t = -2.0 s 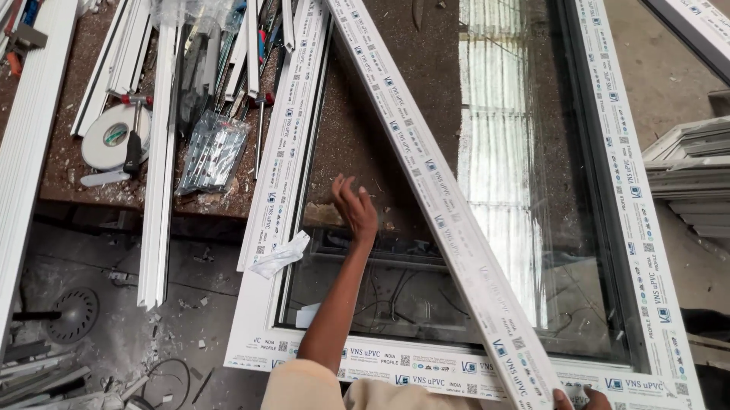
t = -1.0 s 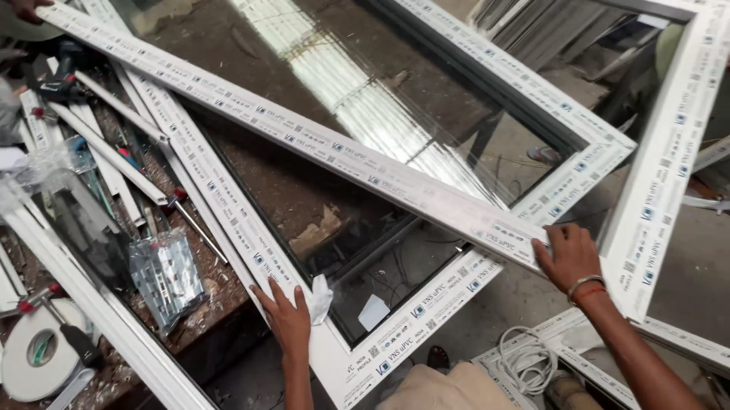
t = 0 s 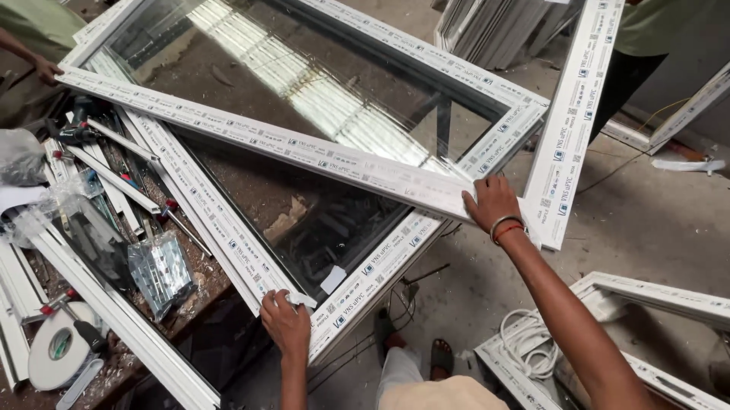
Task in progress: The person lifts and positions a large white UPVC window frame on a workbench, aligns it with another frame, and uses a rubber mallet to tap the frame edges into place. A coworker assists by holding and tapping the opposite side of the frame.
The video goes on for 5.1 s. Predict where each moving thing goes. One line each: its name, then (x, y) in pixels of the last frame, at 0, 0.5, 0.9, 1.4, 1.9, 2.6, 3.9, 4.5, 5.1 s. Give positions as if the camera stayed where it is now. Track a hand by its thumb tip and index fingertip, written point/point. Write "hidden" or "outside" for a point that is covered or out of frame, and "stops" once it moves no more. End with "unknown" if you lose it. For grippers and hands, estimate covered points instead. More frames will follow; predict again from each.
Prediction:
white uPVC window sash with glass pane: (348, 71) (355, 68) (353, 69) (381, 88) (412, 83) (407, 85) (407, 85) (286, 115) (271, 115)
left hand: (298, 310)/(284, 297) (286, 303)/(280, 297) (292, 300)/(291, 301) (298, 298)/(298, 306) (312, 308)/(298, 295) (305, 315)/(285, 306) (288, 350)/(290, 339) (298, 283)/(286, 278) (298, 286)/(286, 279)
right hand: (464, 200)/(478, 193) (468, 201)/(482, 194) (467, 199)/(480, 191) (475, 202)/(489, 195) (452, 212)/(469, 203) (427, 269)/(432, 248) (297, 303)/(309, 298) (300, 293)/(294, 285) (307, 323)/(308, 306)

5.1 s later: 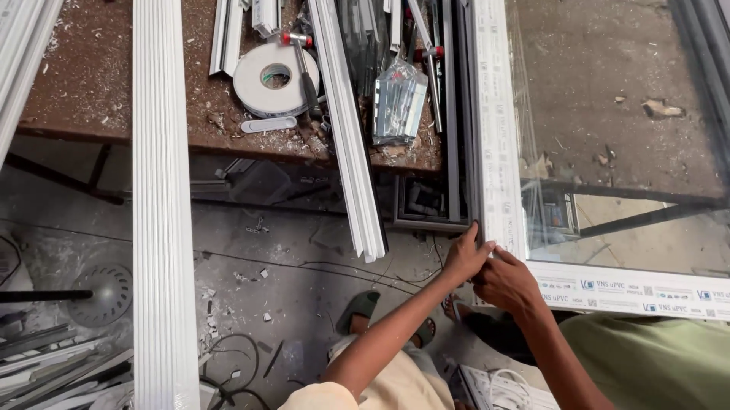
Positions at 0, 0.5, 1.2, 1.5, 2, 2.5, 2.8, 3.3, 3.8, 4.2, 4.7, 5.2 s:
white uPVC window sash with glass pane: (622, 80) (583, 81) (678, 101) outside (714, 115) (657, 151) (639, 145) (595, 156) (550, 129) (583, 131) (630, 162) (643, 155)
left hand: (493, 243)/(472, 221) (494, 247)/(473, 229) (460, 245)/(456, 241) (468, 254)/(464, 253) (452, 221)/(433, 202) (511, 202)/(473, 169) (518, 203)/(472, 168) (525, 206)/(474, 185) (522, 207)/(475, 185) (527, 211)/(479, 187) (521, 219)/(475, 194) (504, 217)/(467, 191)
right hand: (474, 279)/(488, 267) (497, 281)/(502, 255) (482, 297)/(477, 265) (500, 276)/(484, 259) (464, 302)/(471, 284) (481, 266)/(469, 246) (491, 258)/(498, 260) (510, 250)/(475, 273) (522, 319)/(501, 320) (451, 391)/(445, 364) (438, 354)/(440, 343) (485, 339)/(476, 342)

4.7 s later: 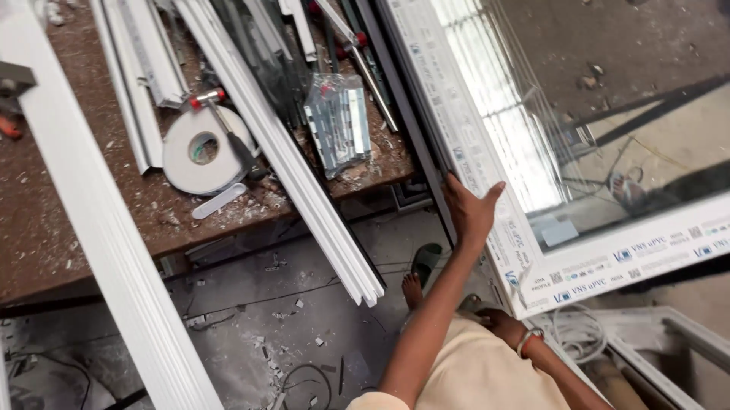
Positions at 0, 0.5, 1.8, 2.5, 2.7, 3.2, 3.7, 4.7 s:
white uPVC window sash with glass pane: (605, 63) (620, 54) (630, 4) outside outside outside outside outside
left hand: (504, 186)/(448, 175) (486, 192)/(438, 177) (415, 120)/(408, 144) (415, 116)/(400, 131) (416, 116)/(404, 130) (415, 117)/(408, 132) stops
right hand: (479, 329)/(478, 314) (519, 296)/(512, 300) (728, 167)/(726, 171) (677, 183)/(677, 180) (664, 188)/(667, 183) (648, 183)/(655, 182) (634, 184)/(644, 186) (652, 181)/(660, 182)

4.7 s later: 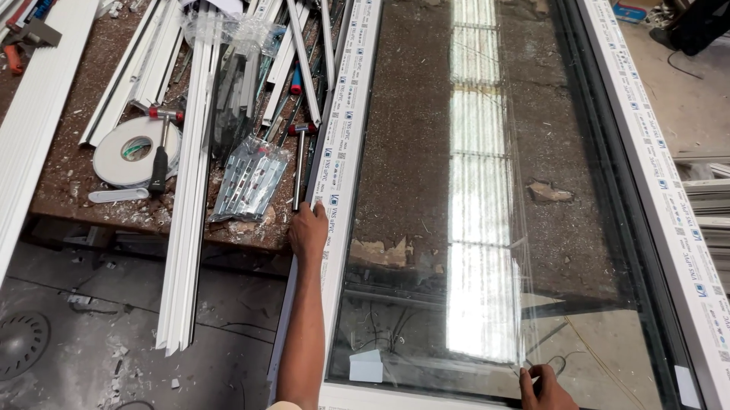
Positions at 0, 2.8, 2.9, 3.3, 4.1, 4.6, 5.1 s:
white uPVC window sash with glass pane: (490, 148) (459, 152) (470, 148) (470, 155) (481, 174) stops

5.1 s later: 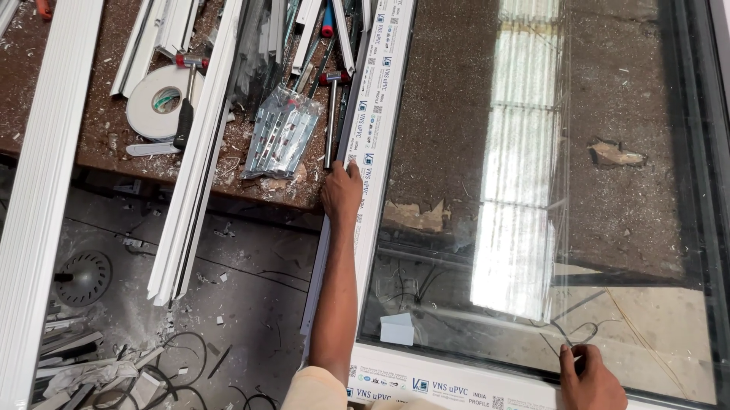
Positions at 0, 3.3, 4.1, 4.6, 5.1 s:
white uPVC window sash with glass pane: (536, 137) (561, 132) (571, 124) (572, 125) (592, 150)
left hand: (352, 162)/(345, 169) (355, 168)/(340, 161) (361, 175)/(342, 169) (357, 176)/(340, 171) (361, 180)/(353, 182)
right hand: (563, 346)/(574, 355) (415, 250)/(408, 251) (355, 323)/(343, 323) unknown

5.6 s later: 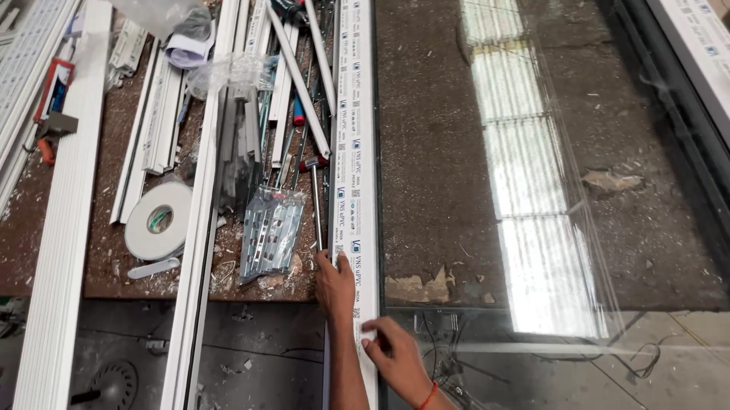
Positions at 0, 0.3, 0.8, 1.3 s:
white uPVC window sash with glass pane: (542, 165) (521, 157) (522, 167) (532, 160)
right hand: (365, 341)/(366, 330) (379, 333)/(388, 304) (393, 326)/(386, 305) (368, 365)/(383, 320)

